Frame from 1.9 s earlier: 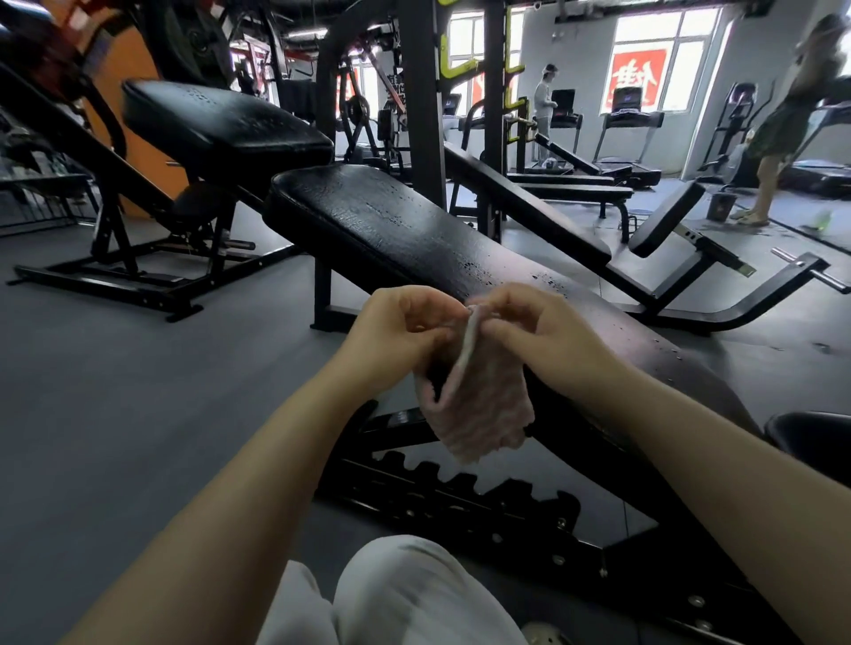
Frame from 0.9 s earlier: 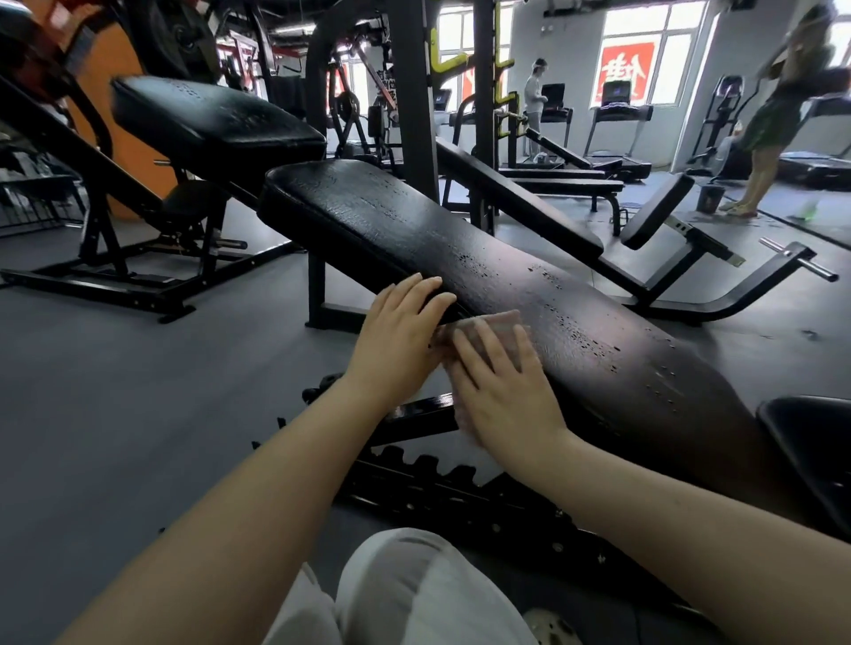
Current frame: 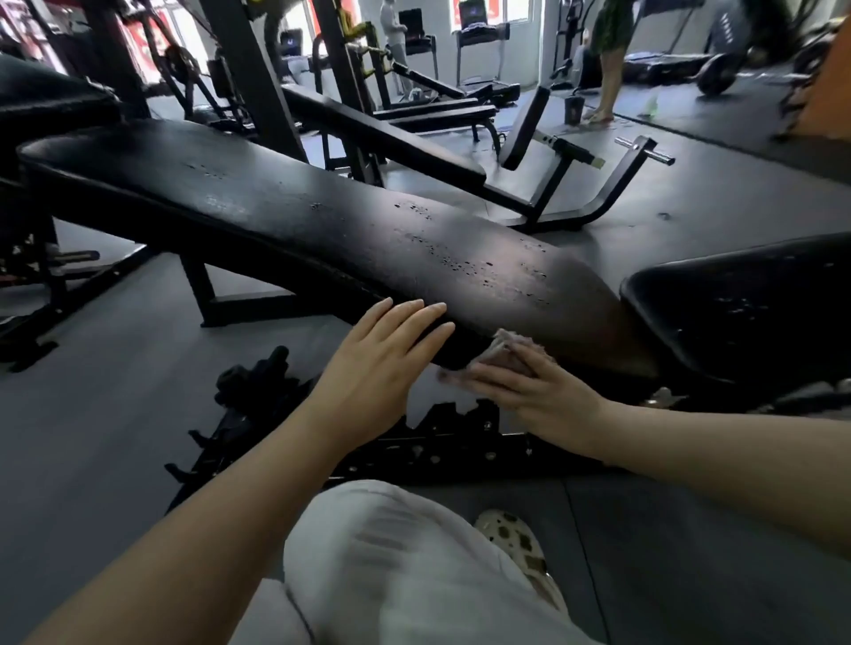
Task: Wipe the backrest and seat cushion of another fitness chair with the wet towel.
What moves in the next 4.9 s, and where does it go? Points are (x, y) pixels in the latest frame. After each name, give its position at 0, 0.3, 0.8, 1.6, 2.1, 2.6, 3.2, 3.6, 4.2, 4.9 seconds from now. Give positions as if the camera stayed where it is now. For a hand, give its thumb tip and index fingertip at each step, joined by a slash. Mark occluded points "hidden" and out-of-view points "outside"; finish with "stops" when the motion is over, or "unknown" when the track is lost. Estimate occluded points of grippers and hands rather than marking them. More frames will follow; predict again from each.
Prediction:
pink wavy-striped towel: (497, 359) (515, 365) (632, 401) (649, 386) (636, 354) (624, 323) (629, 324) (628, 349) (196, 148) (185, 150)
left hand: (396, 365)/(435, 326) (471, 367)/(505, 330) (525, 376)/(549, 345) (576, 361)/(557, 349) (576, 376)/(558, 347) (551, 397)/(561, 348) (559, 395)/(563, 348) (569, 369)/(544, 336) (146, 194)/(163, 191) outside
right hand: (508, 385)/(468, 367) (538, 384)/(502, 368) (641, 418)/(625, 401) (628, 363)/(660, 354) (619, 346)/(653, 319) (605, 323)/(617, 304) (605, 318)/(621, 303) (608, 343)/(594, 328) (165, 161)/(164, 141) (78, 115)/(93, 142)

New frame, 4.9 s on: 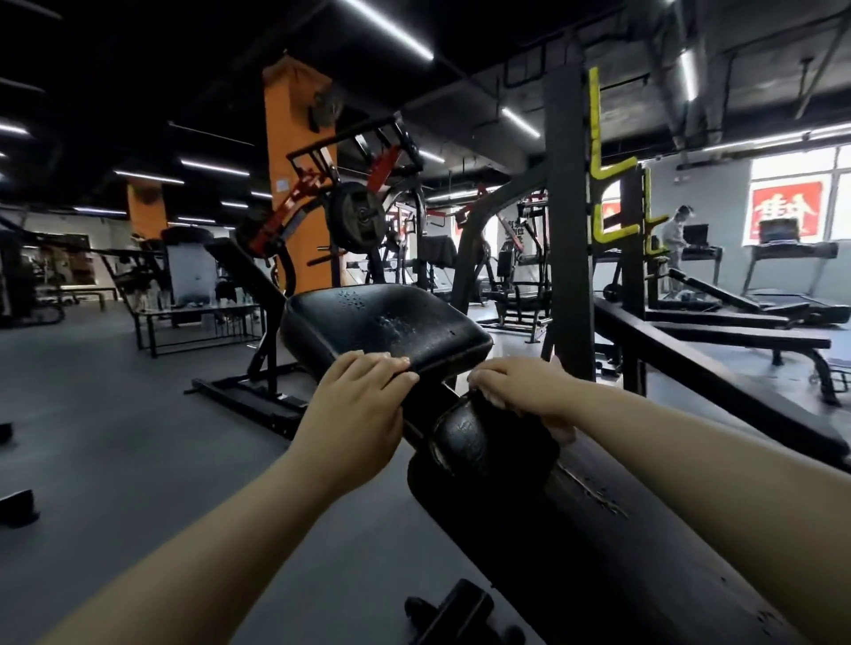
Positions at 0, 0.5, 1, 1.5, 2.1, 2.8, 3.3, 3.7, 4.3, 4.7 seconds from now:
pink wavy-striped towel: (556, 423) (500, 435) (443, 421) (476, 453) (473, 448) (419, 369) (381, 358) (418, 344) (402, 369) (427, 349)
left hand: (396, 405)/(400, 390) (388, 417)/(400, 390) (386, 424)/(399, 401) (433, 382)/(414, 367) (435, 387)/(441, 373) (383, 308)/(388, 318) (343, 287)/(353, 293) (424, 395)/(452, 333) (361, 440)/(415, 409) (442, 393)/(469, 370)
right hand: (474, 369)/(470, 388) (440, 400)/(429, 414) (396, 474)/(377, 452) (440, 399)/(457, 404) (482, 392)/(487, 380) (450, 304)/(448, 303) (423, 315)/(433, 300) (486, 378)/(480, 387) stops

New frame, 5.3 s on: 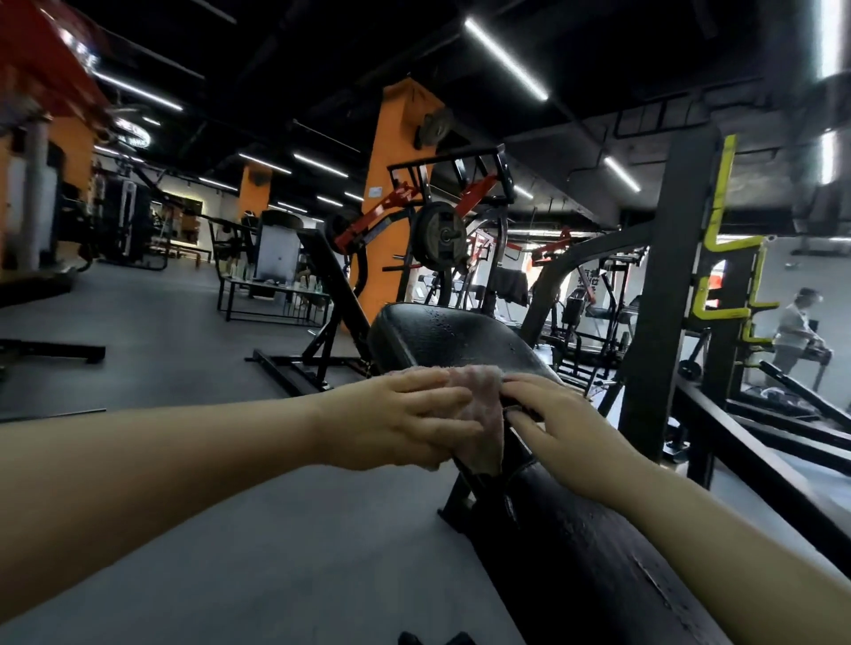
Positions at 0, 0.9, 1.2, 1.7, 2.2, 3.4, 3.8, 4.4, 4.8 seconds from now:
pink wavy-striped towel: (476, 412) (444, 385) (423, 329) (425, 349) (428, 376) (401, 309) (437, 310) (384, 318) (382, 336)
left hand: (426, 450)/(441, 449) (461, 375)/(420, 335) (414, 313)/(387, 287) (427, 338)/(392, 305) (446, 375)/(398, 337) (415, 230)/(428, 301) (458, 243)/(460, 305) (388, 255)/(409, 308) (361, 302)/(391, 319)
right hand: (507, 406)/(481, 386) (500, 398)/(472, 401) (499, 396)/(468, 378) (495, 395)/(460, 381) (510, 401)/(456, 404) (415, 316)/(409, 317) (439, 322)/(442, 326) (401, 319)/(390, 312) (390, 358)/(377, 343)

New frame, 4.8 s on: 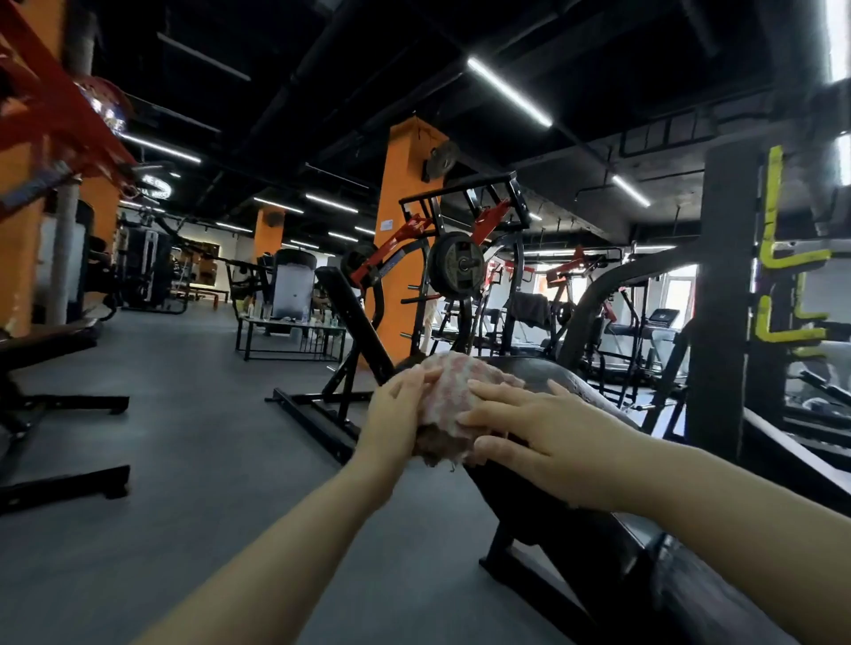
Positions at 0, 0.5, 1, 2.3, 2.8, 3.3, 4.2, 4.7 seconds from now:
pink wavy-striped towel: (449, 403) (529, 491) (568, 449) outside hidden hidden hidden hidden
left hand: (421, 363)/(454, 380) (541, 537)/(547, 485) (599, 536)/(638, 475) unknown
right hand: (470, 436)/(445, 412) (620, 567)/(579, 575) (702, 570)/(650, 525) unknown

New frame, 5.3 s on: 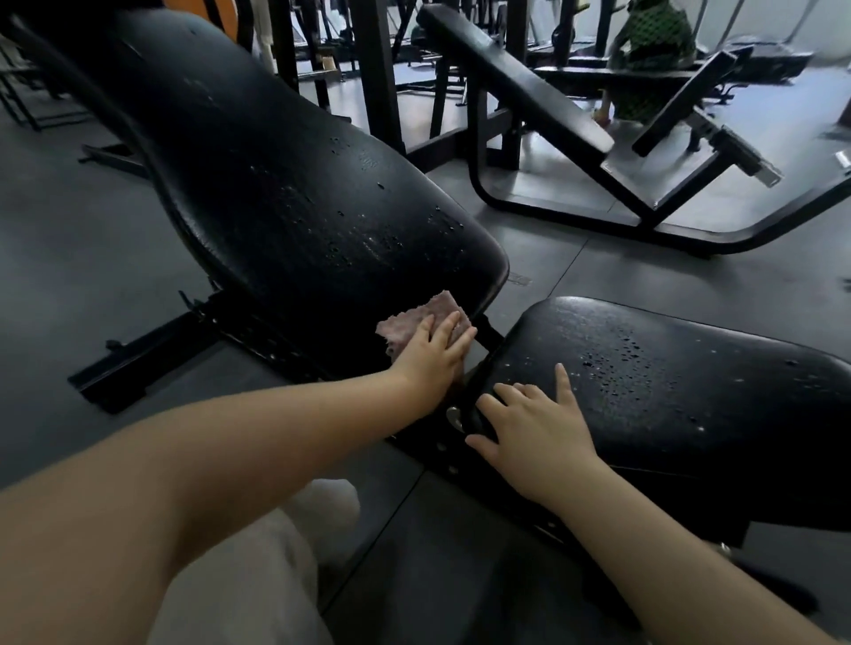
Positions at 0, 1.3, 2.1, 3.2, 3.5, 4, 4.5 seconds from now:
pink wavy-striped towel: (425, 332) (501, 394) (520, 371) (485, 427) (477, 412) (523, 369) (529, 335)
left hand: (448, 383)/(475, 340) (510, 393)/(499, 364) (527, 374)/(519, 344) (513, 410)/(526, 407) (497, 349)/(478, 367) (439, 310)/(426, 302) (443, 276)/(442, 286)
right hand: (463, 428)/(473, 394) (582, 490)/(581, 455) (580, 483)/(571, 446) (493, 451)/(520, 431) (521, 410)/(521, 409) (658, 325)/(628, 316) (674, 283)/(672, 280)

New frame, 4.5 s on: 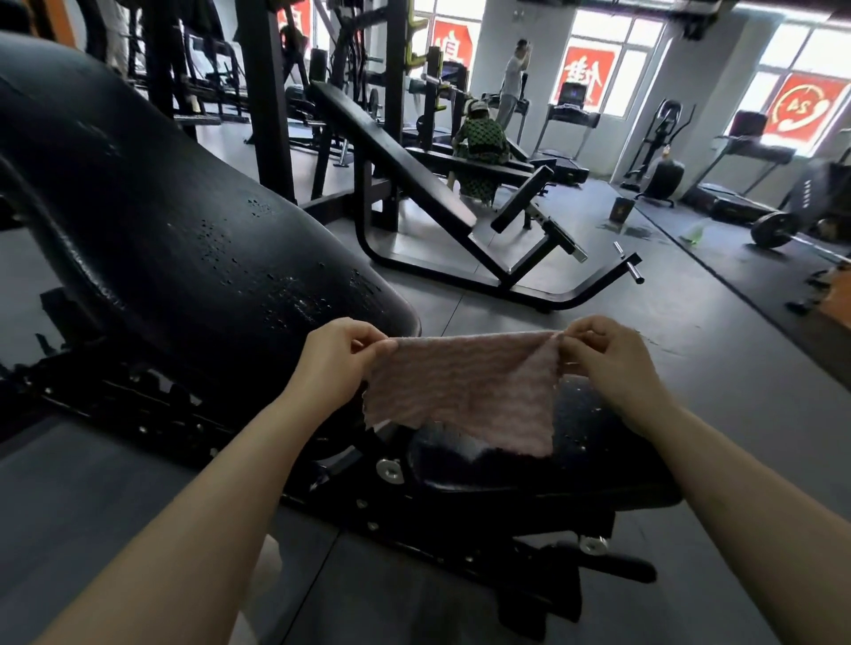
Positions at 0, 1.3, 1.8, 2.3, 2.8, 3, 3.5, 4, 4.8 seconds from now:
pink wavy-striped towel: (465, 386) (444, 368) (439, 386) (398, 432) (441, 430) (450, 399) (438, 471) (425, 458) (614, 469)
left hand: (391, 338)/(390, 348) (380, 351)/(382, 351) (375, 377)/(413, 358) (408, 332)/(410, 366) (464, 447)/(454, 408) (471, 413)/(462, 383) (480, 486)/(464, 437) (443, 462)/(422, 437) (623, 542)/(643, 470)
right hand: (559, 342)/(560, 341) (503, 299)/(504, 302) (485, 317)/(487, 316) (403, 416)/(400, 407) (504, 479)/(506, 475) (511, 498)/(506, 470) (510, 504)/(506, 471) (514, 508)/(510, 470) (687, 466)/(668, 453)

